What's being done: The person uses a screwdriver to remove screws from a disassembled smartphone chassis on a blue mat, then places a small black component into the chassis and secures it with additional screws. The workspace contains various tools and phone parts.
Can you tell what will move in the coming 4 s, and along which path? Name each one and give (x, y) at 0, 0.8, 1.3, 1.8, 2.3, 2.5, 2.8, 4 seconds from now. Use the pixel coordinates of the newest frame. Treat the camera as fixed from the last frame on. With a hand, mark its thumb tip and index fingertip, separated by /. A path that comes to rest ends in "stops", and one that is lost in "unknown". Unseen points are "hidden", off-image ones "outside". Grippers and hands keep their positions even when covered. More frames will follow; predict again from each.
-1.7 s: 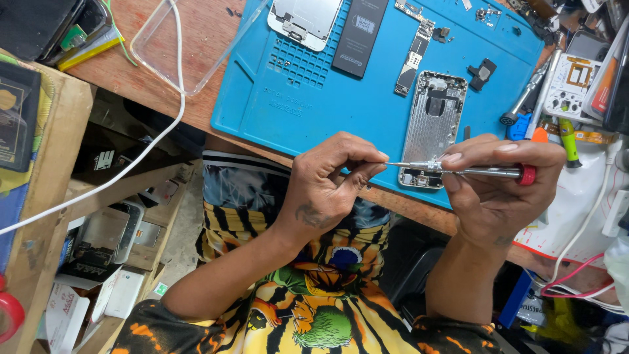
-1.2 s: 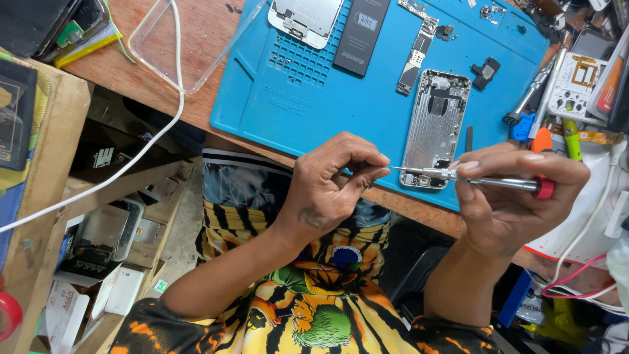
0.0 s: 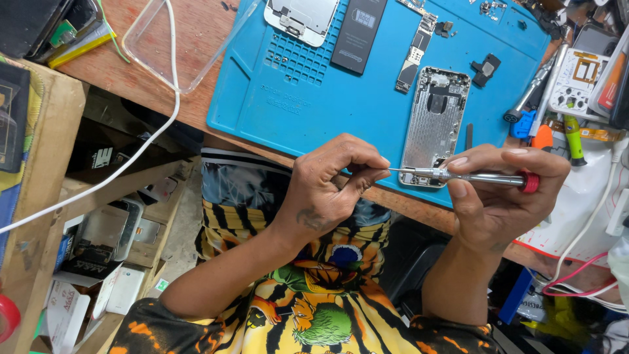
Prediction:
silver precision screwdriver with red cap: (468, 176) (489, 186) (464, 188) (462, 186) (446, 186) (448, 177) (449, 185) (537, 189)
left hand: (383, 173)/(383, 165) (393, 182)/(394, 150) (398, 190)/(404, 153) (397, 186)/(403, 155) (397, 184)/(403, 154) (398, 184)/(402, 153) (396, 184)/(402, 153) (407, 188)/(413, 157)
right hand: (457, 175)/(513, 161) (477, 183)/(540, 175) (447, 181)/(501, 169) (445, 180)/(495, 167) (425, 185)/(453, 163) (423, 174)/(462, 151) (426, 175)/(451, 164) (533, 191)/(551, 201)

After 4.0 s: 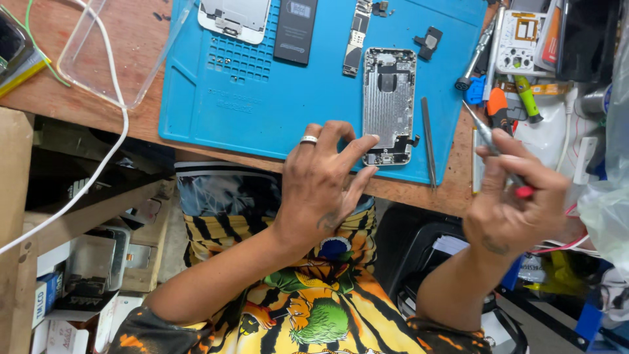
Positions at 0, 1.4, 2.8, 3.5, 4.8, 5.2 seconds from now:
silver precision screwdriver with red cap: (494, 149) (463, 124) stops
left hand: (373, 169)/(372, 138) (381, 147)/(399, 137) (387, 153)/(386, 142) (387, 152)/(385, 145) (382, 152)/(380, 147) (382, 152)/(380, 148)
right hand: (492, 152)/(510, 159) (412, 159)/(425, 145) (403, 150)/(413, 134) (402, 151)/(412, 132) (398, 192)/(422, 181) (378, 250)/(389, 239)

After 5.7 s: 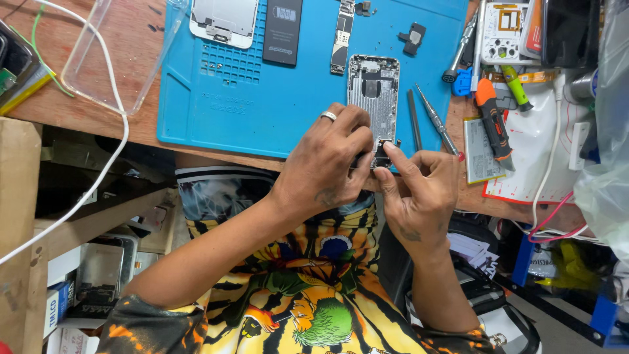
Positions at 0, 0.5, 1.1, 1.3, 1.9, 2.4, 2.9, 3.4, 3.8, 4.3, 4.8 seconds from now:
small black phone speaker module: (413, 38) (413, 38) (413, 38) (413, 38) (413, 38) (413, 38) (413, 38) (414, 40) (429, 43) (389, 154) (379, 156)
left hand: (368, 155)/(363, 147) (373, 162)/(369, 154) (376, 160)/(371, 158) (378, 169)/(371, 161) (376, 186)/(369, 160) (371, 182)/(374, 153) (367, 180)/(380, 149) (354, 164)/(355, 146) (356, 179)/(351, 155) stops
right hand: (376, 170)/(390, 147) (380, 169)/(391, 149) (426, 162)/(437, 143) (438, 148)/(449, 127) (434, 159)/(454, 150) (411, 140)/(427, 126) (442, 102)/(455, 84) (407, 56)/(427, 26) (437, 48)/(445, 40) (396, 158)/(405, 141) (388, 162)/(386, 143)

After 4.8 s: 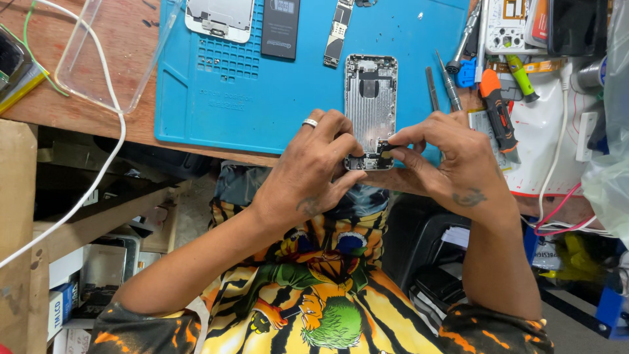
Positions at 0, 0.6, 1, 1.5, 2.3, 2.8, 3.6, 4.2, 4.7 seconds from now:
left hand: (361, 177)/(354, 154) (361, 179)/(354, 156) (362, 177)/(354, 157) (364, 178)/(356, 156) (363, 177)/(357, 157) (364, 178)/(357, 157) (365, 178)/(360, 156) (364, 178)/(371, 156) (367, 178)/(373, 157)

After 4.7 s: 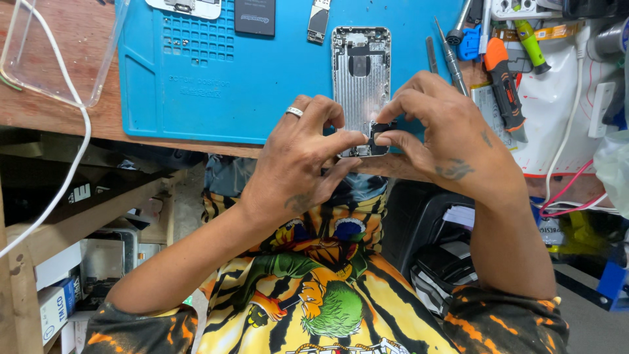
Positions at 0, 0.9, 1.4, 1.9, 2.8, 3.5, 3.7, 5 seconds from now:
small black phone speaker module: (380, 134) (379, 134) (377, 134) (376, 133) (373, 136) (371, 139) stops
left hand: (356, 162)/(361, 139) (353, 162)/(349, 135) (352, 163)/(369, 140) (349, 168)/(372, 132) (351, 167)/(359, 136) (348, 143)/(354, 128) (350, 140)/(348, 132) (350, 142)/(345, 135)
right hand: (382, 142)/(382, 117) (379, 144)/(382, 119) (378, 146)/(395, 117) (382, 148)/(406, 116) (377, 148)/(378, 120) (373, 155)/(379, 124) (375, 156)/(383, 125) (374, 156)/(372, 128)

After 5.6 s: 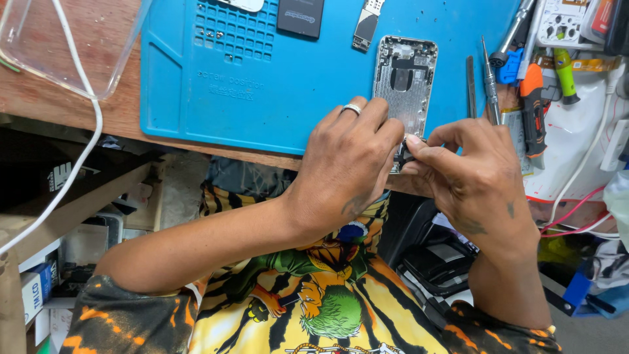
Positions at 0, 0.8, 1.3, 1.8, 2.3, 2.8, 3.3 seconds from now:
left hand: (391, 153)/(387, 144) (384, 182)/(405, 147) (386, 177)/(406, 145) (385, 183)/(408, 149) (383, 184)/(407, 150) (391, 179)/(402, 151) (393, 177)/(390, 156)
right hand: (406, 167)/(410, 144) (414, 163)/(416, 136) (432, 174)/(434, 158) (417, 183)/(417, 151) (422, 171)/(413, 140) (415, 169)/(413, 141) (415, 168)/(412, 140)

